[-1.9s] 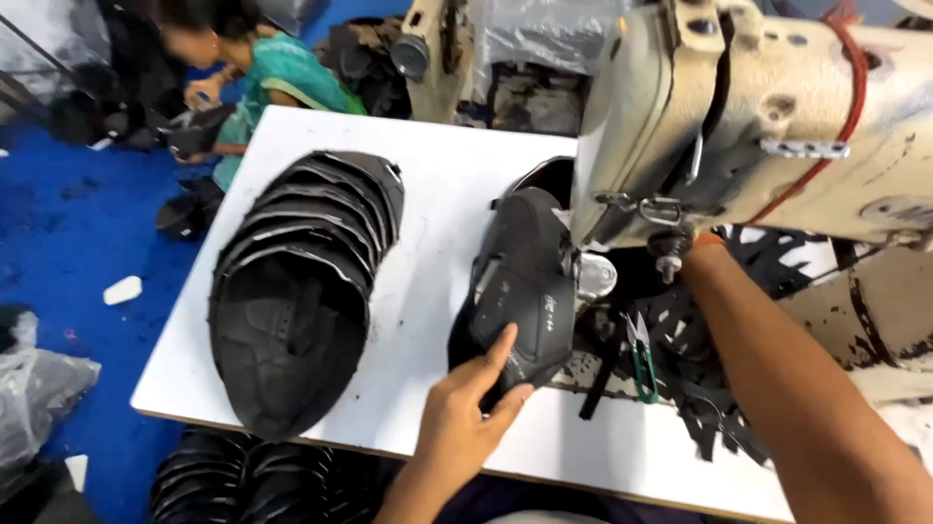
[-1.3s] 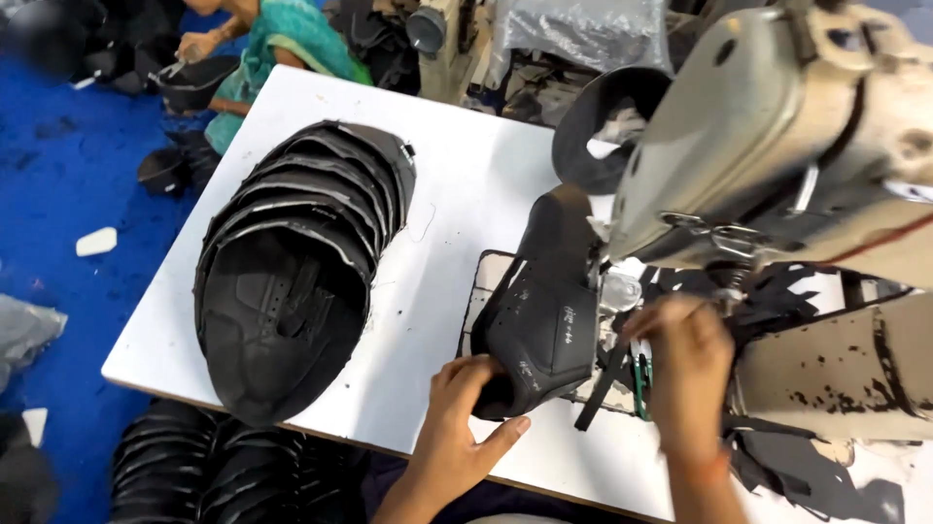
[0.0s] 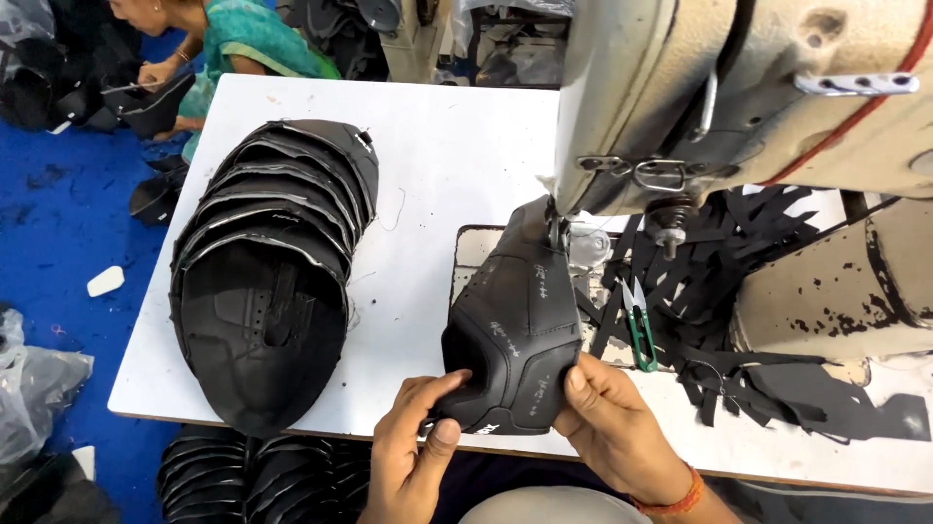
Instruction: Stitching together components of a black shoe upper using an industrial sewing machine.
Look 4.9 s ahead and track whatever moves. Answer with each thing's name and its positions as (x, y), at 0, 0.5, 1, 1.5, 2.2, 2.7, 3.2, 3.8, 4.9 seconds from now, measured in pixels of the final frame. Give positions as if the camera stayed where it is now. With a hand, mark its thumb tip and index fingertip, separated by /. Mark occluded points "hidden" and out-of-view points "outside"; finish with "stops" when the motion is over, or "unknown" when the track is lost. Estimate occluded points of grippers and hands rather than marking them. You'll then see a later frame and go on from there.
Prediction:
black shoe upper: (513, 323) (513, 319) (513, 322) (518, 299) (513, 297) (517, 275) (520, 273) (517, 290) (510, 257)
left hand: (454, 421)/(460, 375) (441, 418)/(439, 362) (443, 417)/(449, 367) (535, 371)/(517, 310) (536, 359)/(521, 296) (535, 318)/(530, 264) (542, 319)/(531, 258) (526, 311)/(520, 258) (521, 184)/(513, 160)
right hand: (576, 367)/(528, 363) (570, 369)/(522, 364) (566, 369)/(519, 365) (560, 369)/(549, 380) (567, 306)/(551, 303) (572, 282)/(564, 275) (616, 216)/(616, 215) (566, 288)/(544, 283) (553, 312)/(541, 316)

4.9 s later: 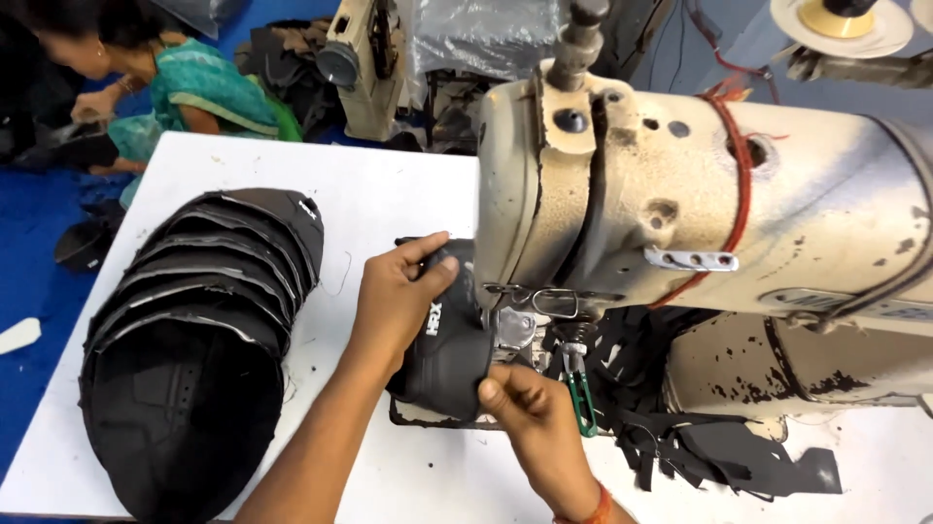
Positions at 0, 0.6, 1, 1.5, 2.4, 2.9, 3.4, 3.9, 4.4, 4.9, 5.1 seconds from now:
black shoe upper: (446, 332) (444, 342) (456, 329) (474, 375) (450, 373) (446, 347) (448, 327) (436, 306) (436, 301) (405, 324) (361, 437)
left hand: (455, 265)/(450, 239) (446, 375)/(441, 324) (456, 333)/(453, 278) (471, 292)/(452, 255) (473, 421)/(449, 354) (477, 418)/(469, 354) (468, 394)/(462, 326) (475, 371)/(468, 313) (476, 362)/(475, 304) (478, 314)/(470, 297) (477, 312)/(455, 334)
right hand: (486, 387)/(476, 388) (495, 401)/(482, 396) (493, 380)/(481, 379) (502, 408)/(489, 409) (499, 404)/(497, 420) (499, 373)/(488, 375) (501, 362)/(485, 369) (500, 365)/(484, 361) (493, 366)/(481, 359) (497, 358)/(489, 360) (505, 356)/(492, 358)

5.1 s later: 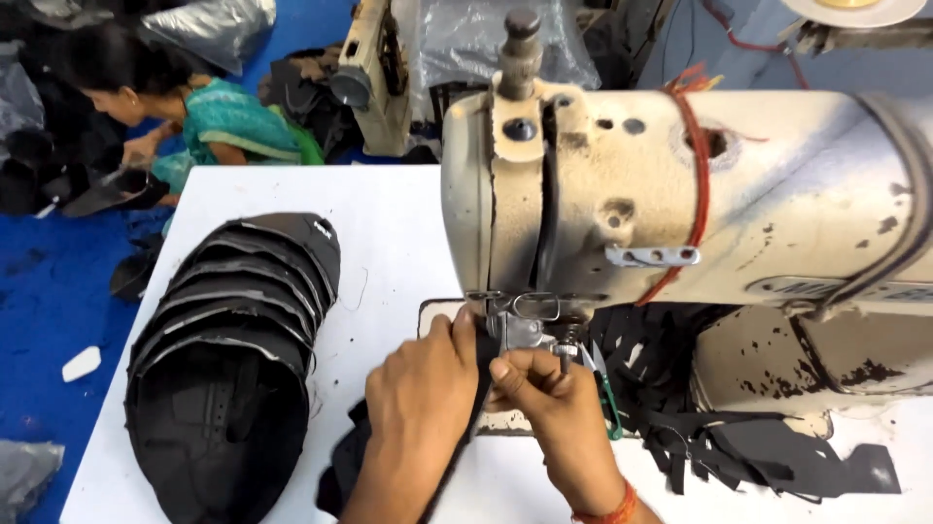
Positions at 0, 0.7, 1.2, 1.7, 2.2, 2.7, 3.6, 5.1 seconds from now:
black shoe upper: (357, 458) (467, 392) (458, 328) (430, 316) (430, 316) (430, 316) hidden (456, 185)
black shoe upper: (222, 431) (222, 431) (222, 431) (210, 448) outside (497, 440) (460, 390) (446, 436)
left hand: (467, 324)/(450, 346) (456, 328)/(426, 294) (453, 289)/(452, 264) (278, 500)/(265, 443) outside/(446, 513) (475, 359)/(467, 339) (406, 399)/(394, 367) (475, 482)/(459, 418)
right hand: (499, 367)/(488, 368) (494, 373)/(491, 384) (449, 481)/(451, 478) (421, 486)/(429, 480) outside/(528, 513) (517, 396)/(536, 422) (495, 381)/(487, 386) (587, 187)/(580, 169)

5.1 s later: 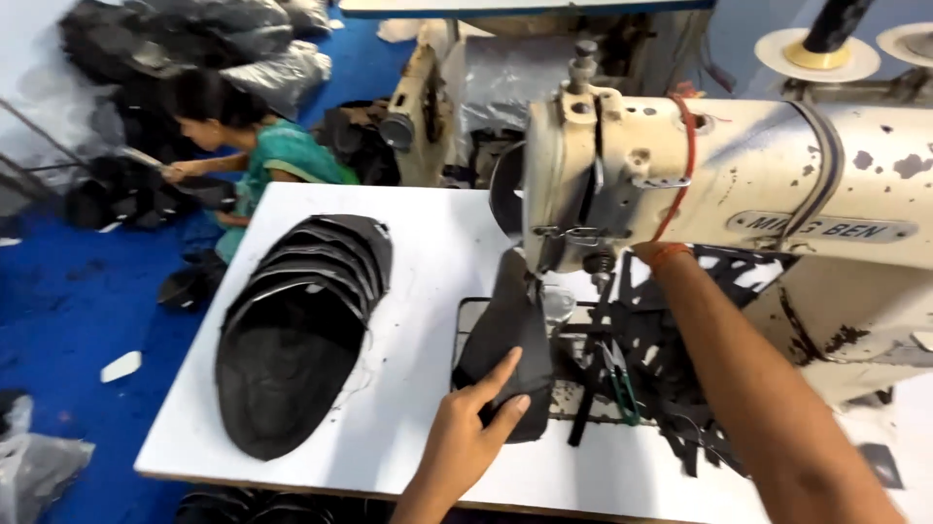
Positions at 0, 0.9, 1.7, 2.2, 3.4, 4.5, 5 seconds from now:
black shoe upper: (506, 357) (505, 321) (519, 319) (514, 314) (505, 315) (528, 350) (523, 345)
left hand: (526, 400)/(515, 349) (517, 372)/(517, 324) (528, 300)/(525, 272) (527, 285)/(527, 259) (510, 325)/(501, 276) (524, 275)/(505, 250) (533, 327)/(530, 285)
right hand: (621, 196)/(617, 180) (548, 333)/(531, 327) (551, 335)/(540, 321) (552, 337)/(543, 317) (545, 336)/(535, 346) (551, 374)/(541, 379) (547, 364)/(550, 376)

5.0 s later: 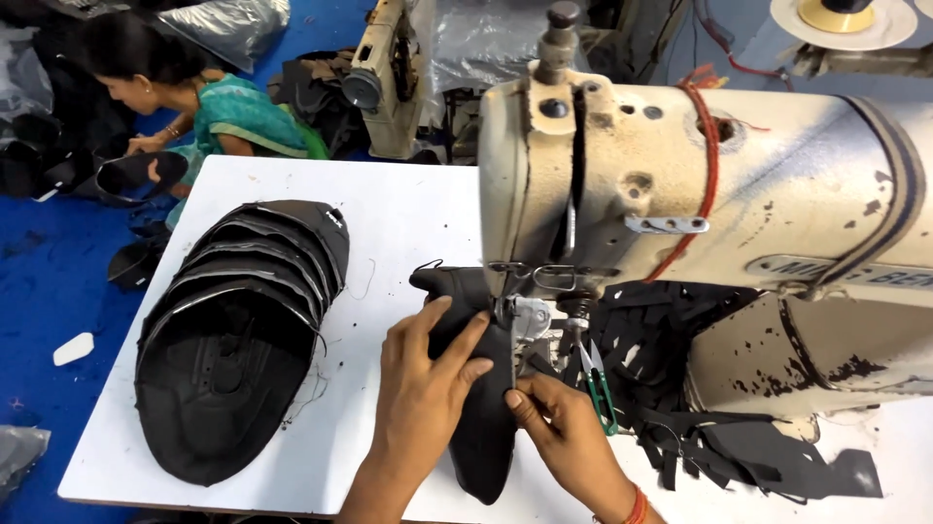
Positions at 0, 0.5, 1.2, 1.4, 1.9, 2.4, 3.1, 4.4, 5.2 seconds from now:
left hand: (489, 363)/(484, 315) (486, 348)/(482, 321) (446, 399)/(437, 383) (445, 401)/(435, 387) (448, 402)/(431, 364) (455, 358)/(439, 312) (482, 343)/(482, 318) (492, 335)/(465, 297) (479, 392)/(429, 330)
right hand: (508, 396)/(513, 405) (506, 413)/(503, 413) (506, 411)/(499, 412) (505, 410)/(497, 411) (506, 411)/(496, 410) (505, 413)/(496, 413) (508, 409)/(495, 402) (511, 421)/(509, 425) (525, 391)/(516, 401)

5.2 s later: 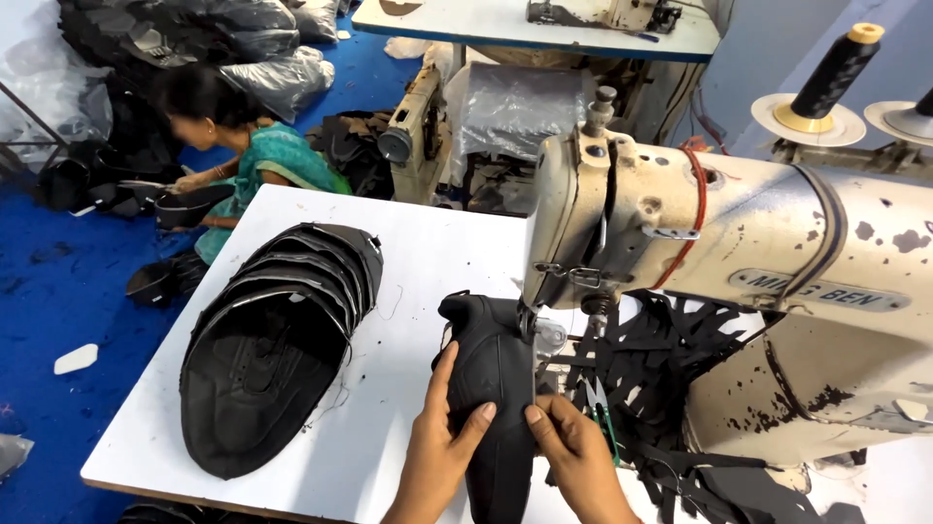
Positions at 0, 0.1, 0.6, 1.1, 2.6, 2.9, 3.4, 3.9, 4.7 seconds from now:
black shoe upper: (491, 399) (493, 395) (491, 390) (496, 389) (481, 321) (487, 325) (478, 307) (464, 313) (488, 386)
left hand: (492, 405)/(451, 348) (490, 407)/(451, 348) (506, 340)/(482, 303) (502, 329)/(478, 297) (503, 367)/(496, 315) (499, 381)/(503, 328) (505, 349)/(509, 311) (502, 348)/(503, 311) (485, 371)/(458, 344)
right hand: (531, 412)/(521, 422) (532, 416)/(522, 419) (517, 428)/(512, 431) (524, 398)/(518, 401) (521, 366)/(510, 373) (510, 379)/(498, 372) (513, 370)/(505, 366) (514, 374)/(507, 373) (522, 373)/(513, 379)

